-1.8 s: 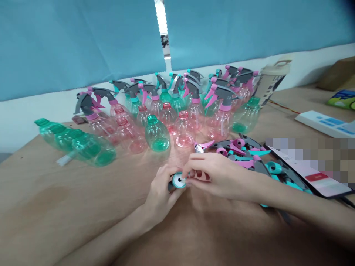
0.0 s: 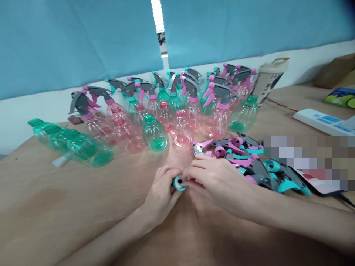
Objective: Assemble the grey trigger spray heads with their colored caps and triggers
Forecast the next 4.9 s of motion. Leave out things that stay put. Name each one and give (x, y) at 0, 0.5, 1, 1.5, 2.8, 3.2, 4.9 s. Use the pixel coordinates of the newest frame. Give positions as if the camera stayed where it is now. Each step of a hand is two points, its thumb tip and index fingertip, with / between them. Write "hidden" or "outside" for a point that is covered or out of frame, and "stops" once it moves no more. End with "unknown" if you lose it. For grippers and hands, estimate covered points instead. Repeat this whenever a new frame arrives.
grey spray head with teal cap: (177, 183) (177, 182) (177, 186) (179, 192) (106, 189) (103, 195) (103, 195)
grey spray head with pink cap: hidden hidden hidden hidden (219, 181) (219, 175) (191, 192)
left hand: (183, 182)/(184, 177) (182, 180)/(183, 176) (185, 184)/(184, 176) (189, 189)/(187, 186) (113, 207)/(115, 187) (169, 209)/(172, 194) (202, 195)/(196, 183)
right hand: (187, 182)/(188, 184) (184, 181)/(183, 181) (186, 182)/(183, 184) (188, 190)/(188, 195) (226, 186)/(222, 176) (226, 190)/(232, 180) unknown

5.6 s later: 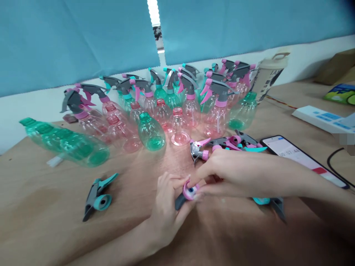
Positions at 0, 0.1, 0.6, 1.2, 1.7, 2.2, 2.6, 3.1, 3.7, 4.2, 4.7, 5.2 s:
grey spray head with pink cap: (187, 194) (189, 196) (188, 192) (190, 193) (193, 196) (189, 187) (189, 188) (192, 191) (193, 194) (194, 196) (197, 202) (196, 202)
left hand: (195, 196)/(191, 185) (196, 197)/(193, 187) (197, 194)/(192, 188) (195, 194)/(192, 194) (199, 196)/(195, 195) (201, 194)/(193, 181) (202, 195)/(194, 184) (205, 197)/(194, 186) (207, 202)/(198, 184) (208, 206)/(198, 190) (207, 209)/(201, 195) (206, 206)/(202, 198)
right hand: (202, 193)/(200, 206) (201, 191)/(203, 206) (197, 188)/(209, 193) (201, 190)/(209, 196) (202, 191)/(205, 198) (200, 178)/(206, 182) (200, 183)/(210, 191) (201, 181)/(209, 187) (206, 191)/(208, 194) (205, 196)/(204, 198) (208, 199)/(198, 195) (209, 197)/(203, 207)

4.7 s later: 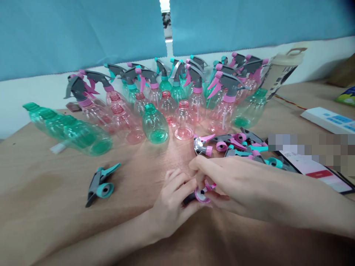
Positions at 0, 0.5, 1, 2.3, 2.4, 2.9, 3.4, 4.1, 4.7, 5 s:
grey spray head with pink cap: (198, 195) (198, 194) (197, 189) (165, 190) (144, 184) (120, 184) (117, 181) stops
grey spray head with pink cap: (202, 146) (202, 146) (202, 146) (202, 146) (202, 146) (202, 146) (205, 147) (193, 167) (189, 166) (188, 169)
left hand: (209, 202)/(204, 189) (208, 199)/(203, 192) (205, 195)/(200, 187) (163, 206)/(163, 191) (140, 198)/(137, 187) (106, 206)/(106, 188) (178, 187)/(184, 179) (198, 175)/(196, 164) (189, 170)/(191, 163) (188, 173)/(192, 166)
right hand: (210, 192)/(200, 188) (213, 190)/(206, 199) (207, 178)/(204, 187) (201, 226)/(190, 222) (202, 227)/(193, 224) (183, 215)/(173, 190) (211, 160)/(213, 148) (199, 173)/(208, 171) (195, 159)/(200, 157) (197, 161)/(196, 161)

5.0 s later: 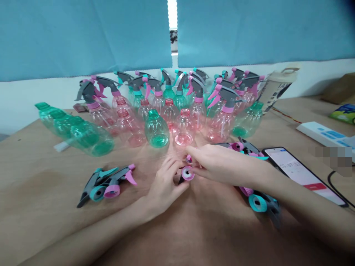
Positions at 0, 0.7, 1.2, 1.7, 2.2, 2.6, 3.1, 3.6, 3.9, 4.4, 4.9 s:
grey spray head with pink cap: (186, 174) (189, 173) (191, 176) (189, 172) (190, 173) (189, 174) (186, 172) (183, 169) (182, 165) (183, 168) (185, 170)
left hand: (186, 177)/(190, 171) (189, 178)/(194, 166) (194, 182)/(196, 174) (186, 178)/(188, 173) (186, 177)/(185, 182) (186, 178)/(184, 183) (184, 176)/(182, 183) (182, 174)/(182, 180) (183, 171)/(185, 172) (188, 174)/(188, 172) (190, 177)/(188, 177)
right hand: (195, 166)/(195, 166) (192, 177)/(194, 171) (192, 187)/(190, 179) (189, 183)/(191, 177) (191, 182)/(186, 176) (192, 182)/(187, 177) (189, 182)/(183, 173) (188, 178)/(181, 168) (185, 172)/(179, 167) (188, 174)/(186, 175) (187, 168)/(186, 173)

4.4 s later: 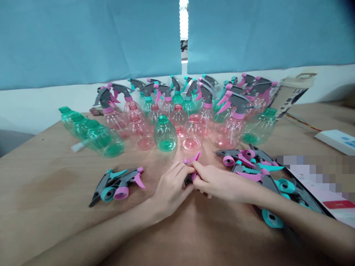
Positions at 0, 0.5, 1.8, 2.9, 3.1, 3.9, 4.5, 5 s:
grey spray head with pink cap: (191, 174) (193, 175) (190, 164) (191, 167) (193, 167) (193, 172) (193, 174) (195, 175)
white ring gasket: hidden hidden (205, 196) (192, 167) (194, 167) (194, 172) (195, 174) hidden
left hand: (196, 180)/(196, 177) (199, 183)/(196, 183) (191, 171)/(191, 163) (196, 175)/(193, 165) (195, 176)/(193, 165) (197, 179)/(195, 168) (198, 181)/(196, 171) (198, 183)/(198, 174)
right hand: (196, 180)/(194, 181) (195, 173)/(194, 179) (204, 199)/(203, 189) (198, 170)/(194, 175) (204, 161)/(198, 166) (201, 171)/(188, 155) (202, 177)/(184, 156) (203, 174)/(186, 157)

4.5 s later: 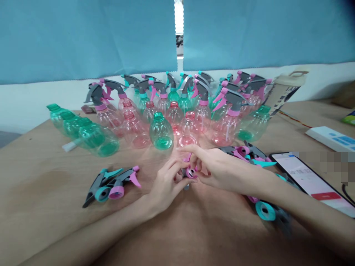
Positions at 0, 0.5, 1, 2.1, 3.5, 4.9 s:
grey spray head with pink cap: (189, 172) (191, 172) (191, 171) (184, 169) (120, 181) (131, 173)
white ring gasket: (191, 172) hidden hidden hidden (122, 178) hidden
left hand: (194, 179)/(192, 169) (194, 180)/(194, 172) (194, 179)/(193, 166) (188, 176)/(185, 169) (122, 185)/(125, 175) (177, 183)/(184, 173)
right hand: (198, 174)/(180, 154) (199, 172)/(182, 155) (198, 170)/(189, 161) (189, 171)/(185, 169) (149, 227)/(141, 202) (218, 161)/(225, 152)

